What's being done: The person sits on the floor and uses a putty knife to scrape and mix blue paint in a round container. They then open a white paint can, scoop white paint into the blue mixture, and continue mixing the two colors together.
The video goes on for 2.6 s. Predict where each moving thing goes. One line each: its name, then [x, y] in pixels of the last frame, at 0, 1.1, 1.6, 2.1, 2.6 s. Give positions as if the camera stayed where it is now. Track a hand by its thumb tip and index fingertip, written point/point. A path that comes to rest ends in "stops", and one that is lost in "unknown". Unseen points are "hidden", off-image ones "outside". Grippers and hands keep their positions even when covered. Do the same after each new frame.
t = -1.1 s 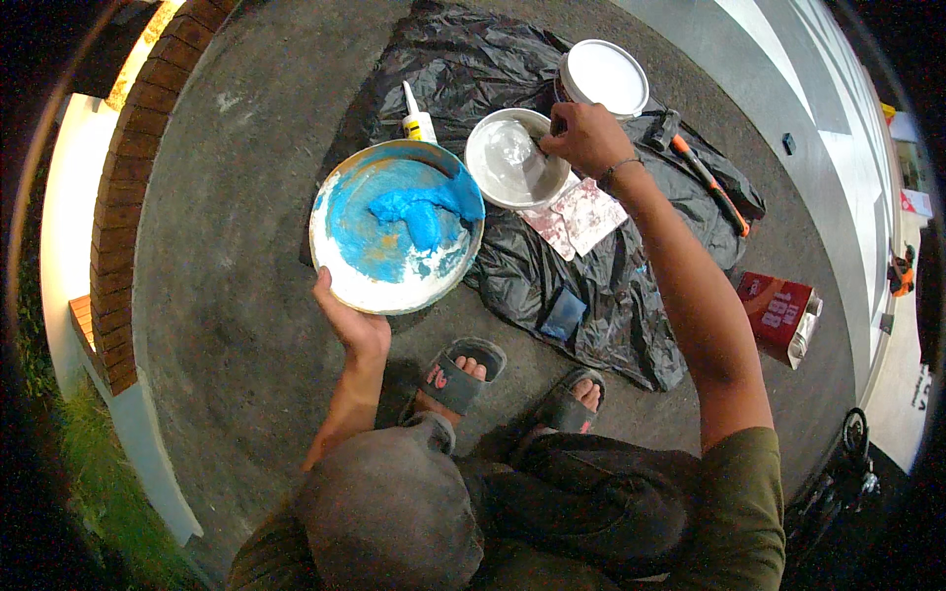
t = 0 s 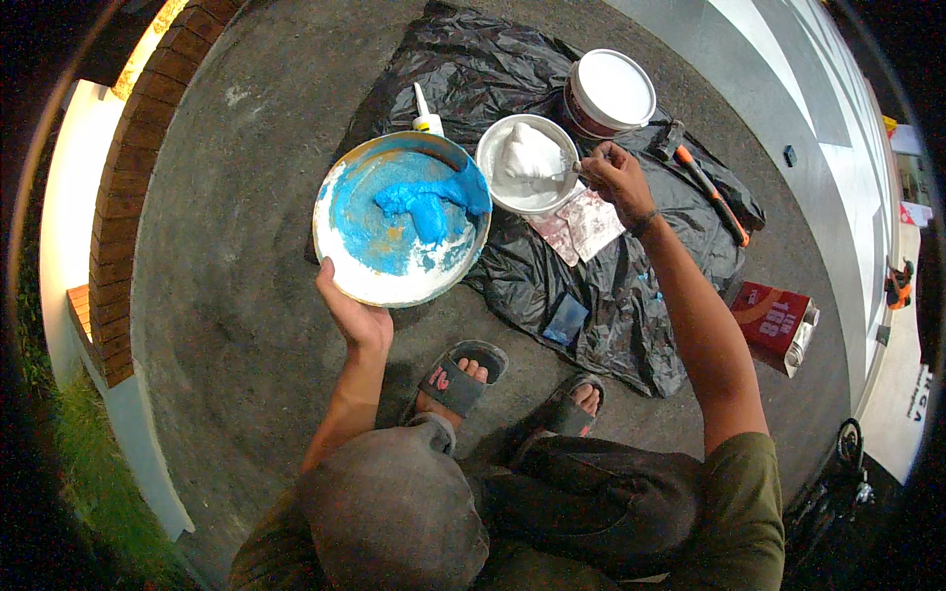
putty knife: [571, 170] [557, 164] [562, 168] [583, 167] [599, 153]
left hand: [319, 261]/[340, 235] [320, 261]/[341, 236] [320, 261]/[341, 236] [323, 252]/[343, 225] [328, 244]/[348, 218]
right hand: [584, 160]/[597, 165] [563, 153]/[582, 151] [572, 157]/[586, 162] [600, 158]/[612, 162] [622, 146]/[625, 146]

